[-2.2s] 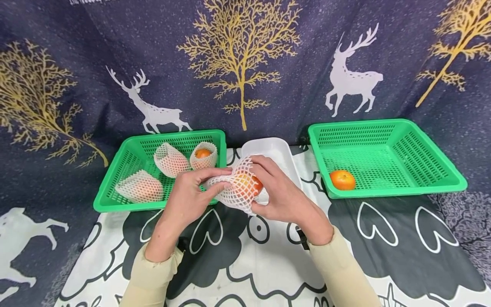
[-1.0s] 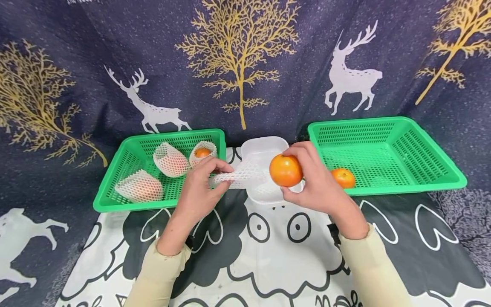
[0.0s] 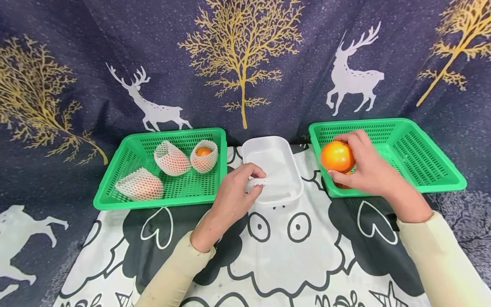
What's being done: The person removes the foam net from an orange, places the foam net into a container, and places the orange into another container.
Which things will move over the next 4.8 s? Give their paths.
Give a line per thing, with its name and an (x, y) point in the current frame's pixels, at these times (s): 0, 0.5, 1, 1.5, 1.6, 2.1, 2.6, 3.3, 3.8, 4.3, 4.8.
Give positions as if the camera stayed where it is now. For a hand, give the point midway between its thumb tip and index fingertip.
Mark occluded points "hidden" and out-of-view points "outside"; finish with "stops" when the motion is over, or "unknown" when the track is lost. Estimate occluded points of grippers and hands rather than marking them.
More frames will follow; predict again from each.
orange: (337, 158) (345, 151) (340, 143) (335, 146) (333, 149) (332, 154) (332, 156) (333, 157) stops
white foam net: (272, 184) (280, 181) stops
left hand: (260, 181) (270, 177) (269, 172) (266, 168) (265, 167) (265, 172) (268, 174) (266, 173) (265, 173) (261, 172) (254, 170)
right hand: (333, 158) (340, 152) (336, 145) (332, 149) (331, 151) (331, 157) (330, 158) (330, 159) (330, 155) (337, 144) (332, 143)

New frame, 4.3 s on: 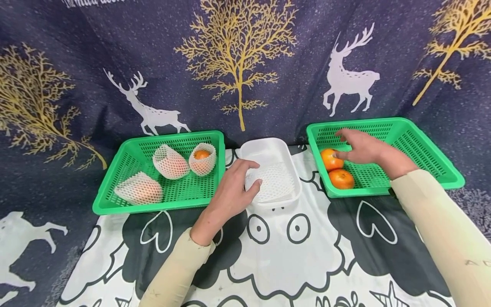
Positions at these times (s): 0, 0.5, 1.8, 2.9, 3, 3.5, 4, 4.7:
left hand: (259, 174) (251, 172) (213, 154) (209, 149) (209, 151) (212, 155) (210, 157) (209, 159)
right hand: (334, 144) (329, 143) (270, 167) (223, 192) (221, 193) (213, 201) stops

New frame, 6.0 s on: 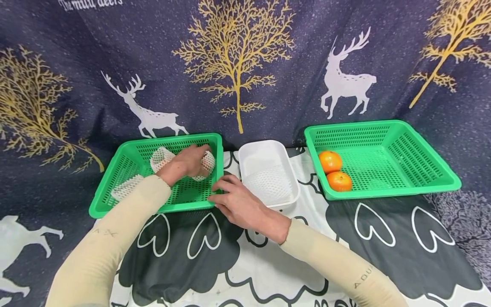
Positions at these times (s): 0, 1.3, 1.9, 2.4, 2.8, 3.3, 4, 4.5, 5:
orange: (203, 163) (205, 156) (207, 154) (208, 152) (208, 155) (211, 161) (218, 169) (219, 169) (227, 170)
white foam net: (205, 165) (206, 156) (210, 154) (210, 152) (210, 155) (209, 160) (214, 169) (215, 169) (221, 170)
left hand: (208, 162) (208, 157) (213, 152) (214, 149) (212, 149) (210, 153) (217, 163) (217, 165) (224, 166)
right hand: (210, 204) (210, 204) (210, 203) (210, 203) (210, 203) (210, 203) (211, 205) (227, 200) (252, 172)

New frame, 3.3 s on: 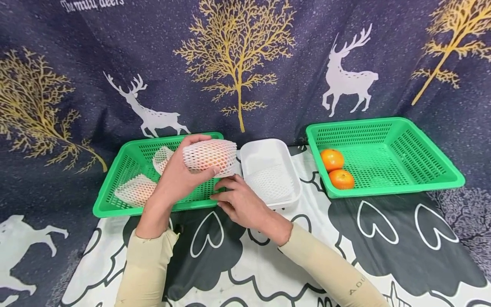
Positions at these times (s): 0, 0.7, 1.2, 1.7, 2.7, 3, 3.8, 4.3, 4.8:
orange: (213, 159) (221, 168) (222, 167) (230, 168) (240, 175) (242, 175) (250, 175) (254, 175) (257, 174)
white foam net: (211, 159) (217, 167) (217, 167) (224, 169) (233, 174) (236, 174) (239, 174) (243, 174) (244, 173)
left hand: (212, 152) (219, 162) (219, 163) (225, 165) (236, 171) stops
right hand: (213, 202) (214, 204) (229, 199) (254, 170) (243, 182) (245, 181) (251, 180) (258, 178) (260, 178)

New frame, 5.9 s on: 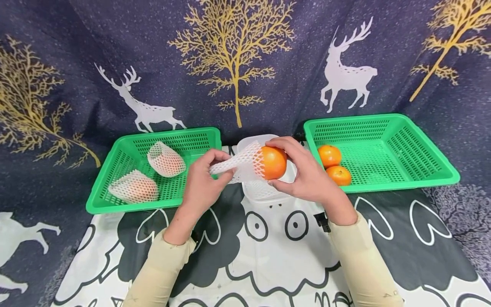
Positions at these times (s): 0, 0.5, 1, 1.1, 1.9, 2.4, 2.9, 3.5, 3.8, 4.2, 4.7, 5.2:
orange: (271, 163) (287, 156) (307, 148) (311, 148) (323, 136) (332, 124) (336, 122) (349, 135) (351, 143) (353, 153) stops
white foam net: (242, 164) (250, 163) (261, 168) (263, 168) (267, 164) (269, 167) stops
left hand: (232, 165) (239, 167) (247, 168) (249, 168) (256, 164) (260, 167) (268, 171) (268, 168) stops
right hand: (267, 164) (285, 157) (303, 146) (307, 146) (323, 137) (332, 124) (335, 121) (349, 134) (353, 142) (351, 152) (348, 154) (347, 153)

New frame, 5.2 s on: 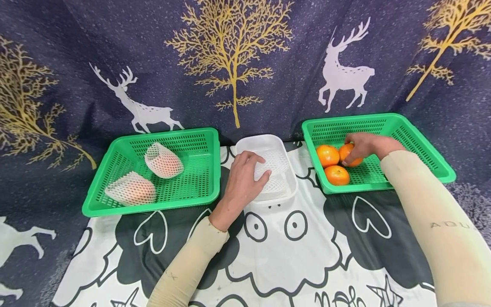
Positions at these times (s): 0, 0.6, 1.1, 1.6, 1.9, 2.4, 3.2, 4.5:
left hand: (266, 167) (266, 167) (266, 164) (263, 160) (256, 157) (243, 155) (219, 156) (187, 143)
right hand: (345, 153) (349, 142) (338, 138) (321, 145) (307, 150) (293, 155) (276, 162) (226, 184)

